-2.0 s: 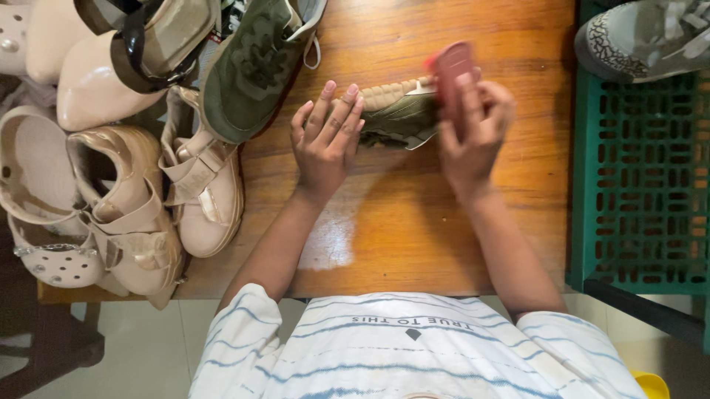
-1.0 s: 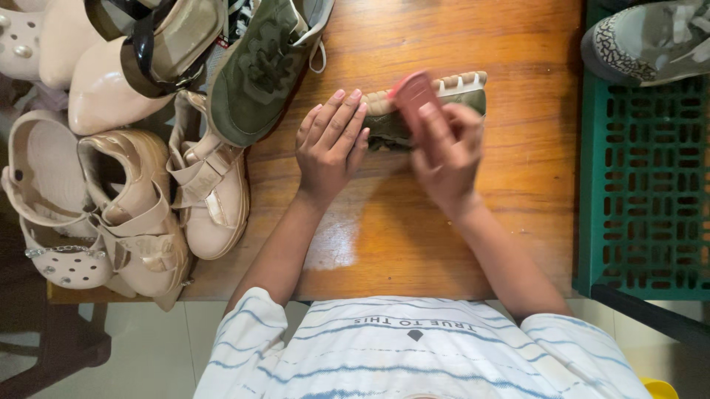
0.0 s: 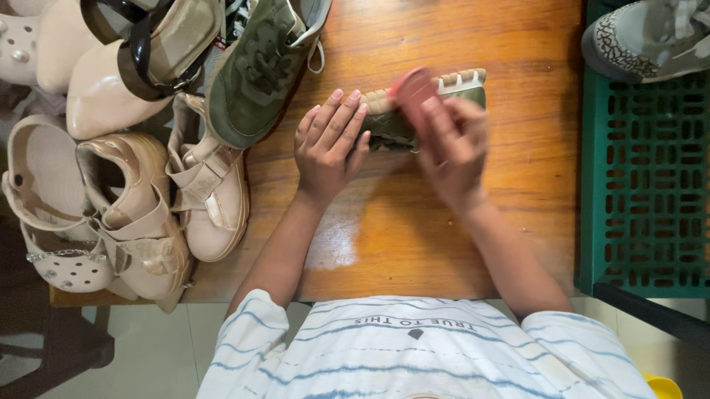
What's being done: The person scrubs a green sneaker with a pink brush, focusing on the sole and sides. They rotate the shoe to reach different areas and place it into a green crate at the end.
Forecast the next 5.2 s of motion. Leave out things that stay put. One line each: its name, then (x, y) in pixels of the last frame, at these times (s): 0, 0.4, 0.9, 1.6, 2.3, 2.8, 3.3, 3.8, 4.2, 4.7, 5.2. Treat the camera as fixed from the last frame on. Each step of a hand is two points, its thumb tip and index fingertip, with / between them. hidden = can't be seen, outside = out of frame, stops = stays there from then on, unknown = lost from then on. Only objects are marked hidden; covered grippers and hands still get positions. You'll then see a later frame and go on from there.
pink scrub brush: (427, 114) (418, 120) (412, 120) (484, 85) (419, 116) (416, 120) (428, 110) (458, 93) (445, 101) (460, 94) (477, 86)
right hand: (432, 132)/(438, 100) (420, 144)/(427, 110) (418, 141)/(426, 106) (467, 102)/(488, 68) (424, 141)/(433, 104) (425, 137)/(429, 107) (432, 135)/(441, 97) (450, 113)/(463, 75) (443, 127)/(449, 89) (454, 113)/(464, 79) (460, 112)/(475, 75)

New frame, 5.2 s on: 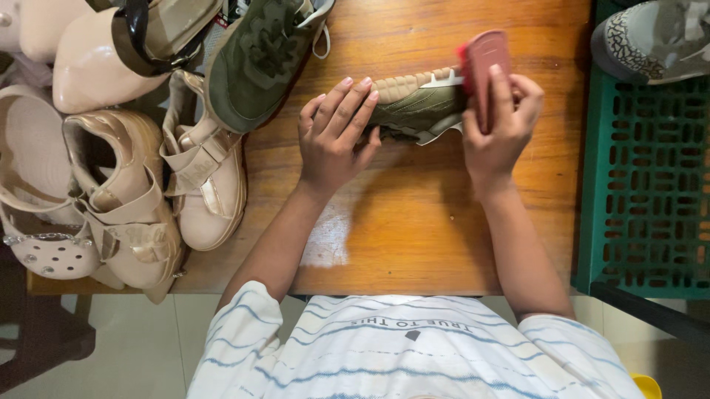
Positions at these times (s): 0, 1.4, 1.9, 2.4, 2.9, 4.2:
pink scrub brush: (488, 81) (460, 92) (442, 102) (423, 112) (419, 116) (433, 109)
right hand: (468, 107)/(487, 68) (452, 114)/(469, 81) (441, 128)/(453, 91) (428, 132)/(436, 101) (425, 136)/(432, 105) (435, 125)/(444, 93)

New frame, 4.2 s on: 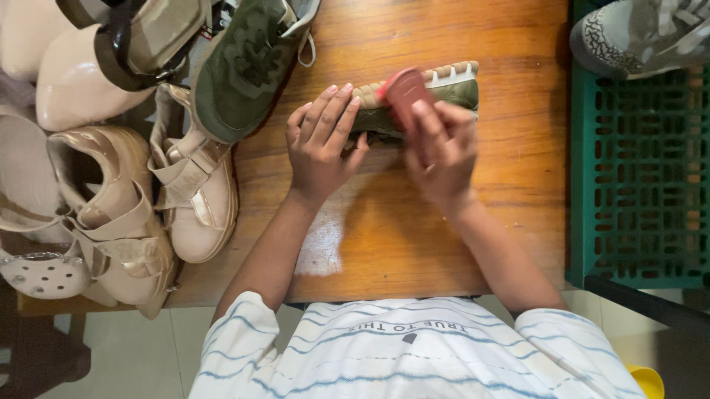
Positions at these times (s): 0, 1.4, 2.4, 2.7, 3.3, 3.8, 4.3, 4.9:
pink scrub brush: (417, 113) (466, 85) (444, 98) (472, 86) (417, 115) (417, 118) (444, 101) (465, 91)
right hand: (420, 128)/(426, 97) (447, 108)/(455, 78) (436, 118)/(437, 94) (450, 107)/(457, 80) (421, 130)/(420, 109) (422, 132)/(416, 113) (438, 118)/(433, 99) (450, 110)/(454, 87)

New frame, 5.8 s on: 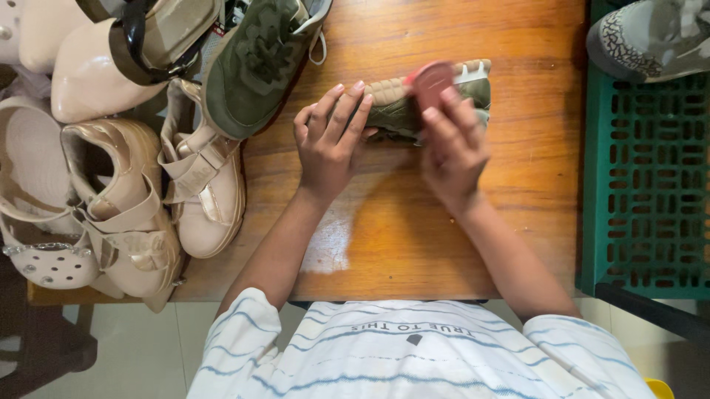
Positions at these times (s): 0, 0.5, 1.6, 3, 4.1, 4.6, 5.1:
pink scrub brush: (439, 107) (435, 107) (445, 104) (458, 104) (435, 112) (435, 113) (460, 98)
left hand: (374, 125)/(368, 96) (384, 135)/(369, 97) (414, 148)/(380, 95) (416, 148)/(387, 94) (413, 144)/(373, 91) stops
right hand: (435, 123)/(435, 105) (436, 126)/(433, 108) (440, 122)/(443, 103) (452, 124)/(451, 105) (438, 133)/(437, 116) (439, 135)/(438, 117) (452, 117)/(454, 99)

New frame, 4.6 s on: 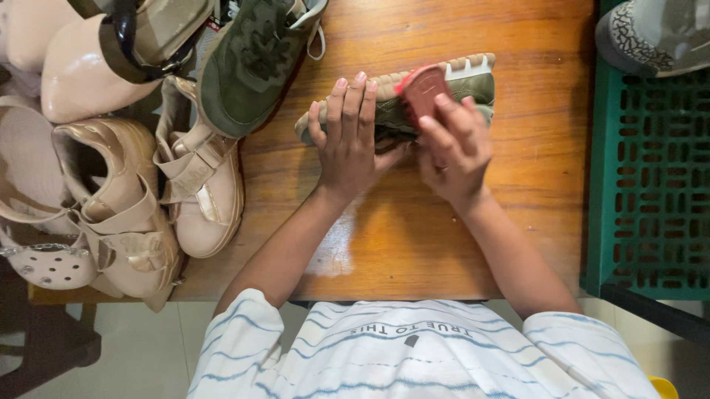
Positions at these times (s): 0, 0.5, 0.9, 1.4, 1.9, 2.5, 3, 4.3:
pink scrub brush: (434, 110) (459, 94) (437, 105) (471, 86) (486, 83) (430, 111) (430, 110) (449, 103)
right hand: (438, 132)/(436, 113) (451, 113)/(452, 95) (434, 129)/(431, 112) (454, 111)/(457, 85) (459, 108)/(464, 84) (432, 131)/(428, 114) (434, 128)/(428, 114) (442, 121)/(441, 104)

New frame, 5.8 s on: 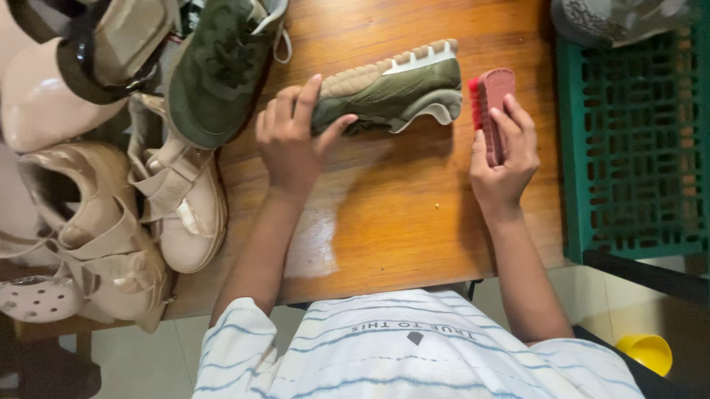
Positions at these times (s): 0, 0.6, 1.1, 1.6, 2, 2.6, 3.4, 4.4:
olive green sneaker with tan sole: (375, 96) (434, 97) (554, 118) (601, 122) (607, 134) (661, 121) (682, 104) (674, 108)
pink scrub brush: (494, 114) (504, 150) (559, 165) stops
left hand: (357, 117)/(316, 78) (379, 88)/(361, 74) (503, 77)/(494, 85) (514, 174)/(558, 76) (552, 127)/(581, 72) (579, 153)/(648, 68) (613, 132)/(664, 56) (594, 151)/(651, 96)
right hand: (480, 133)/(492, 111) (487, 163)/(505, 135) (601, 142)/(670, 116) (630, 145)/(680, 120) (689, 157)/outside outside (664, 136)/outside (638, 132)/outside

